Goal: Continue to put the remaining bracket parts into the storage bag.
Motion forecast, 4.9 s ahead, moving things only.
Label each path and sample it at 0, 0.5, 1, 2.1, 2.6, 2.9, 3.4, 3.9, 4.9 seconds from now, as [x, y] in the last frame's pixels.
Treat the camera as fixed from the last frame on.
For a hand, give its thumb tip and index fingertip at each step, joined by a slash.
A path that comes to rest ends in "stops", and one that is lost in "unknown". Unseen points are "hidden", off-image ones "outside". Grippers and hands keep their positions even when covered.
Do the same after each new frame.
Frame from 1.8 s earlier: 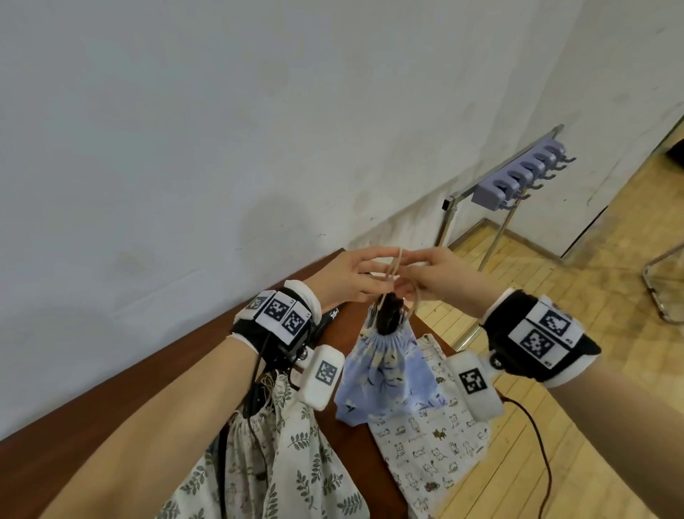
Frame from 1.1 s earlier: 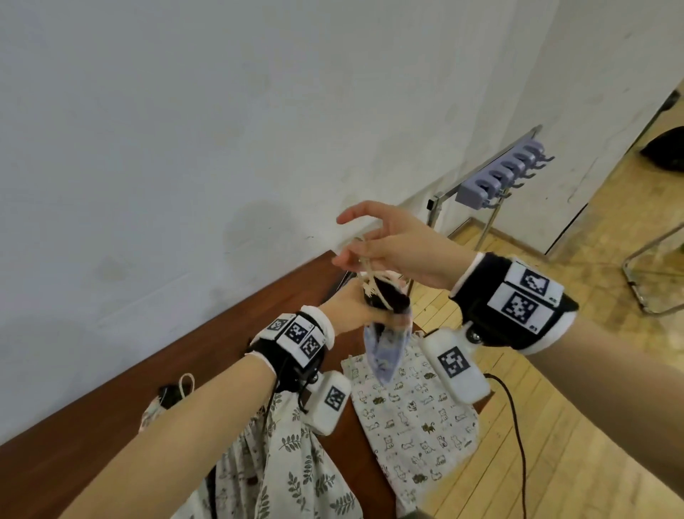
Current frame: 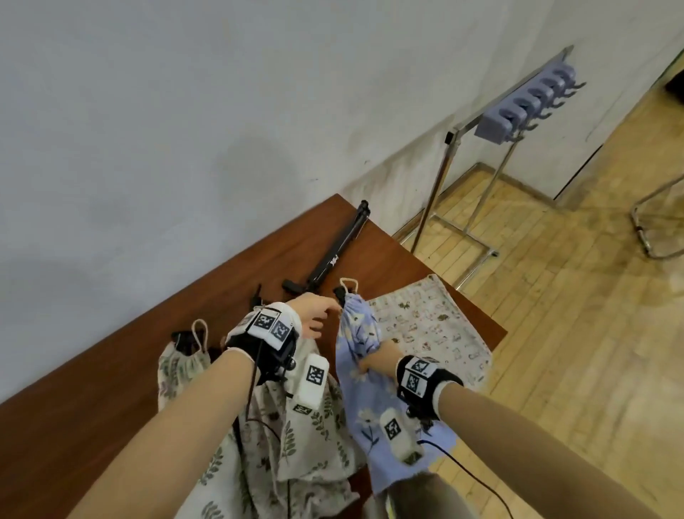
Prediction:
blue floral drawstring bag: [369, 396] [356, 400] [366, 373] stops
black folded tripod bracket: [336, 253] [336, 253] [338, 242] [348, 221] [372, 228] [389, 236] [403, 250] [454, 229] [469, 244]
cream animal-print drawstring bag: [433, 326] [433, 326] [433, 326] [433, 326] [433, 326] [433, 326] [433, 326] [433, 326] [425, 184]
left hand: [340, 308]/[333, 310] [326, 315]/[326, 315] [312, 282]/[302, 268] [312, 178]/[332, 148] [291, 138]/[301, 137] [349, 198]/[353, 189] [449, 184]/[427, 176] [438, 164]/[418, 157] [413, 156]/[415, 161]
right hand: [360, 367]/[373, 361] [323, 360]/[339, 341] [375, 256]/[374, 256] [363, 248]/[353, 233] [390, 261]/[381, 245] [382, 256]/[376, 231] [398, 231]/[393, 192] [437, 185]/[442, 173] [448, 212]/[452, 203]

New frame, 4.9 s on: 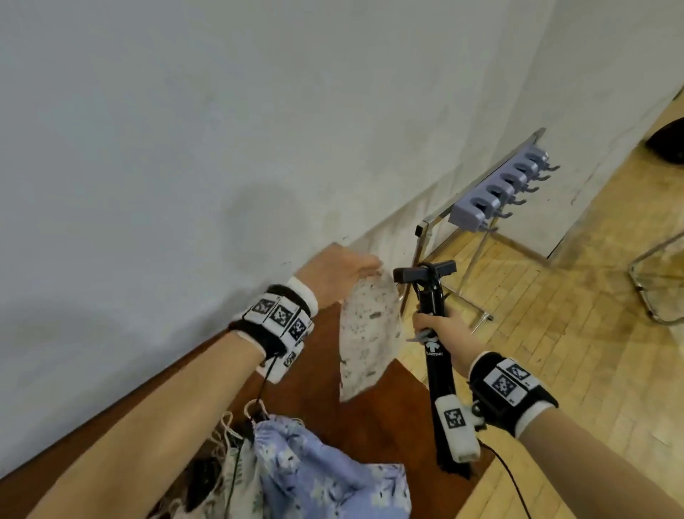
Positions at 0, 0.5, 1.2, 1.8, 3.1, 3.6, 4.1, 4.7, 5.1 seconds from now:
black folded tripod bracket: [438, 364] [436, 421] [395, 487] [388, 472] [396, 513] [340, 468] [316, 375] [328, 356] [321, 356]
cream animal-print drawstring bag: [368, 330] [310, 370] [310, 373] [301, 390] [274, 407] [301, 370] [302, 428] [297, 413] [301, 433]
left hand: [367, 274]/[369, 280] [319, 450]/[327, 436] [303, 449]/[304, 458] [256, 444]/[274, 439] [301, 425]/[318, 414] [296, 435]/[300, 431] [252, 400]/[246, 400] [276, 371]/[277, 368] [314, 387]/[313, 357]
right hand: [412, 328]/[417, 316] [401, 383]/[405, 362] [363, 495]/[356, 481] [368, 486]/[367, 476] [315, 450]/[317, 453] [331, 377]/[316, 380] [324, 376]/[318, 378] [328, 354]/[318, 368] [318, 357]/[314, 350]

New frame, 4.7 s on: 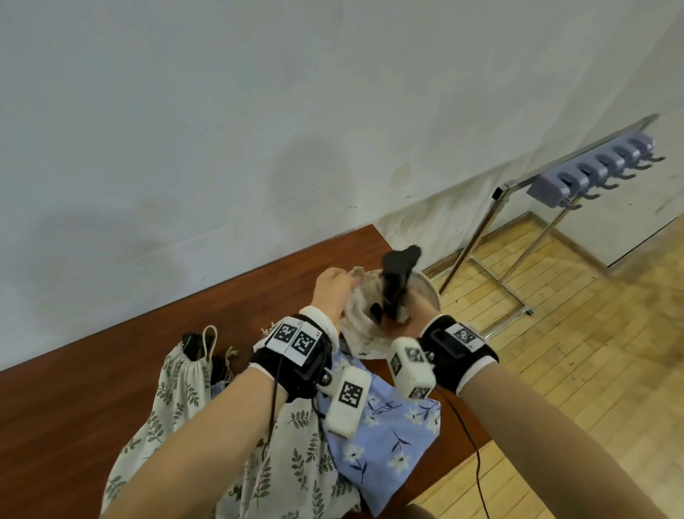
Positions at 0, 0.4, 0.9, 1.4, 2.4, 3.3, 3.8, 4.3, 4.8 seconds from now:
black folded tripod bracket: [395, 284] [395, 278] [376, 282] [364, 260] [411, 280] [392, 300] [387, 300] [386, 298] [402, 292]
cream animal-print drawstring bag: [366, 319] [368, 334] [383, 328] [381, 319] [399, 361] [380, 354] [379, 356] [383, 354] [386, 349]
left hand: [355, 279]/[357, 278] [388, 298]/[388, 275] [386, 264]/[371, 271] [378, 260]/[362, 271] [423, 288]/[407, 294] [356, 285]/[352, 291] [367, 266]/[373, 274] [396, 254]/[397, 267] [382, 270]/[400, 255]
right hand: [395, 283]/[385, 291] [391, 279]/[384, 275] [410, 296]/[422, 321] [422, 303]/[430, 312] [408, 259]/[410, 233] [396, 278]/[415, 228] [389, 281]/[406, 230] [383, 283]/[391, 227] [414, 237]/[402, 240]

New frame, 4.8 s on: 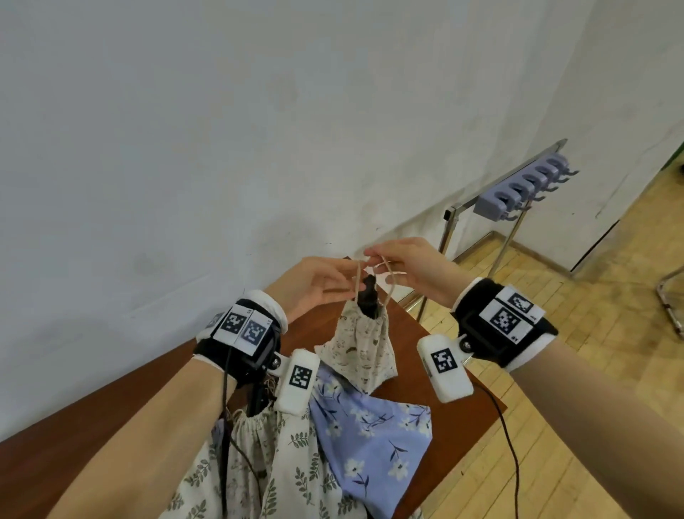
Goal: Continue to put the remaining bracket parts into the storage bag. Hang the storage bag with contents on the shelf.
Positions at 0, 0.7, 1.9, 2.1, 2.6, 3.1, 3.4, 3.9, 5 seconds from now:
blue floral drawstring bag: [372, 444] [372, 444] [372, 444] [372, 444] [372, 444] [372, 444] [372, 444] [372, 444] [375, 428]
black folded tripod bracket: [368, 297] [474, 302] [577, 246] [553, 225] [513, 222] [507, 232] [511, 228] hidden hidden
cream animal-print drawstring bag: [361, 348] [441, 360] [535, 306] [515, 285] [488, 267] [486, 278] [484, 269] hidden [483, 280]
left hand: [348, 280]/[363, 269] [464, 292]/[444, 265] [558, 234]/[562, 239] [544, 219]/[548, 221] [508, 217]/[504, 218] [506, 223]/[498, 226] [497, 226]/[494, 228] [439, 248]/[449, 244] [306, 381]/[308, 377]
right hand: [370, 252]/[363, 257] [464, 255]/[453, 235] [573, 227]/[563, 218] [552, 214]/[550, 215] [510, 215]/[508, 215] [503, 221]/[500, 219] [513, 213]/[510, 212] [466, 209]/[464, 207] [309, 354]/[317, 364]

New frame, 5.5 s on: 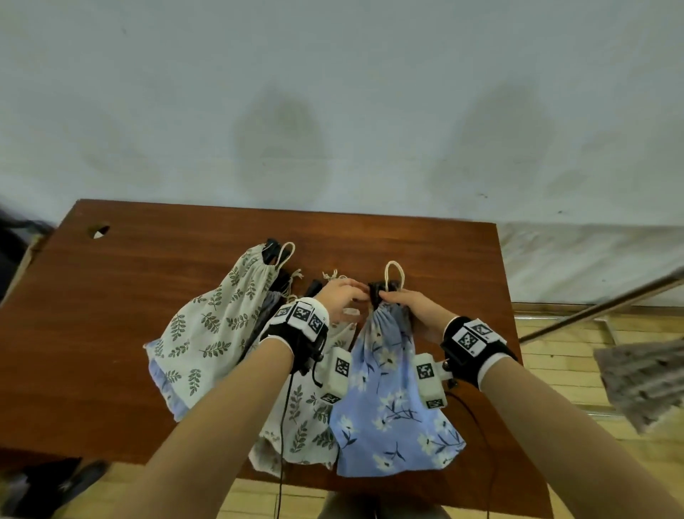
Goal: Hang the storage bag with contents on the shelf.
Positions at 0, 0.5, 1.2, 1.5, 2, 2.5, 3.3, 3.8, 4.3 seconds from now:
blue floral drawstring bag: [390, 396] [410, 407] [418, 425] [413, 432] [471, 424] outside outside outside outside
left hand: [363, 301]/[369, 296] [401, 308]/[400, 319] [441, 296]/[440, 299] [441, 302]/[452, 296] [549, 344]/[539, 357] outside outside outside outside
right hand: [378, 296]/[373, 302] [413, 312]/[407, 316] [472, 304]/[449, 292] [476, 319]/[455, 322] [553, 321]/[534, 307] outside outside outside outside

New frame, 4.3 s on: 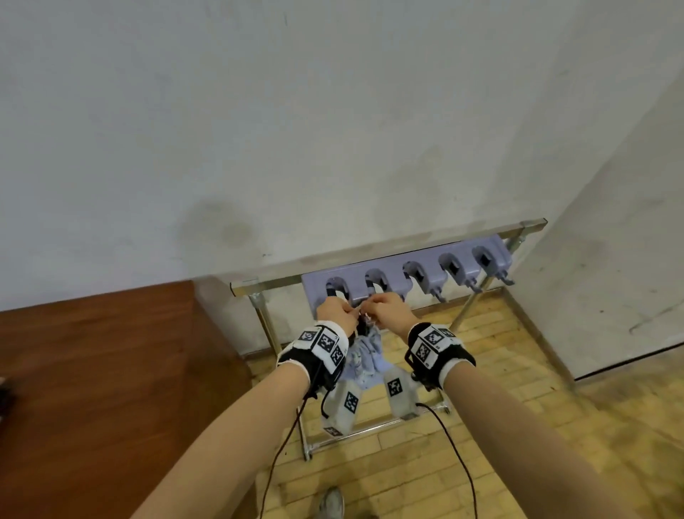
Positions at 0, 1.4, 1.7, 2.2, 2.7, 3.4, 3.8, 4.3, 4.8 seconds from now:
blue floral drawstring bag: [367, 358] [356, 369] stops
left hand: [356, 309]/[356, 320] [61, 390]/[81, 386] outside/[10, 415] outside outside outside outside outside outside
right hand: [364, 308]/[364, 318] [131, 359]/[112, 364] [59, 391]/[41, 397] outside outside outside outside outside outside

